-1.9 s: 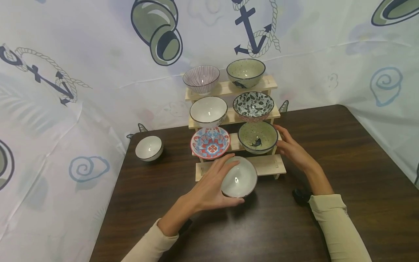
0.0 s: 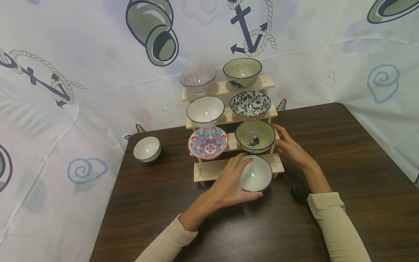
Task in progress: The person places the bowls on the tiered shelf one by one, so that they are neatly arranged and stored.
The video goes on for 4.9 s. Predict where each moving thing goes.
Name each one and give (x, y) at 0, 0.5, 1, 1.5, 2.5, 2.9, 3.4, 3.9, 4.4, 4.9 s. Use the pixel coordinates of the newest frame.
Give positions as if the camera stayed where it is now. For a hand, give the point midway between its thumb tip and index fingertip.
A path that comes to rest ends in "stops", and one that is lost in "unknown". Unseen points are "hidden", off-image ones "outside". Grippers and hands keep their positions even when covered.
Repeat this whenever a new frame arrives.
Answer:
white bowl with dark rim: (254, 175) (256, 173) (259, 169) stops
left hand: (252, 177) (254, 174) (256, 171) (256, 170) (247, 169) (242, 172) (237, 175) (230, 178) (225, 182) (219, 184)

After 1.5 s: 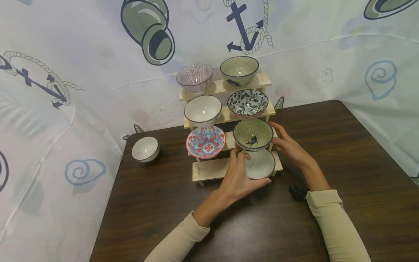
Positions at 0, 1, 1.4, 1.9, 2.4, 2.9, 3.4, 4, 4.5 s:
left hand: (254, 169) (246, 168) (241, 171) (235, 174) (228, 178) (224, 181) (217, 183) (202, 175) (189, 168)

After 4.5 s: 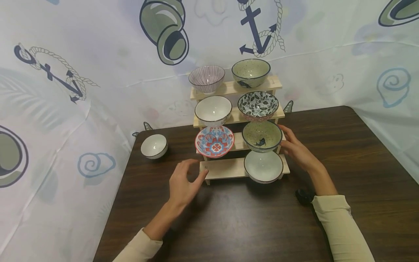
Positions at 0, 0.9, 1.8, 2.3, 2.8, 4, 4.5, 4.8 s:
left hand: (197, 166) (184, 153) (175, 149) (167, 147) (160, 144) (155, 143) stops

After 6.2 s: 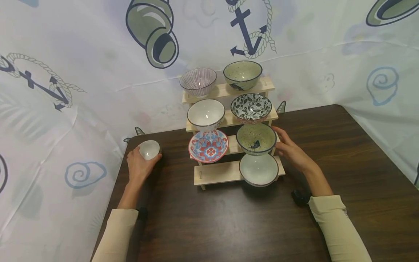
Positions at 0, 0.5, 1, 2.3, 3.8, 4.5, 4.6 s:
white bowl with dark rim: (147, 151) (149, 153) (146, 152) (142, 158) (151, 160) (156, 161) (157, 161)
left hand: (145, 150) (146, 152) (143, 151) (139, 156) (147, 160) (153, 161) (154, 161)

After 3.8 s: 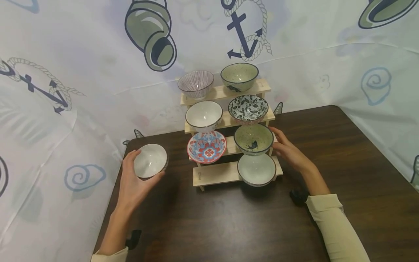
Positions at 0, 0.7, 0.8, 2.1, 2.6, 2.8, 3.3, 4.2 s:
white bowl with dark rim: (150, 162) (155, 162) (156, 162) (163, 165) (168, 169) (170, 171) (177, 175) (187, 181)
left hand: (147, 161) (152, 162) (153, 162) (161, 166) (165, 171) (167, 173) (173, 177) (184, 183)

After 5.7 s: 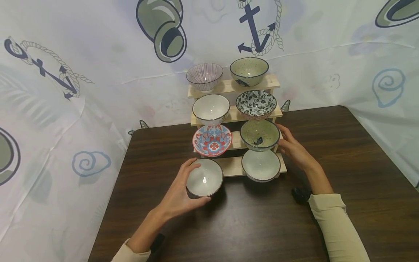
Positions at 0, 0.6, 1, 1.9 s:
white bowl with dark rim: (204, 178) (209, 178) (211, 177) (213, 170)
left hand: (200, 181) (205, 182) (208, 180) (209, 174)

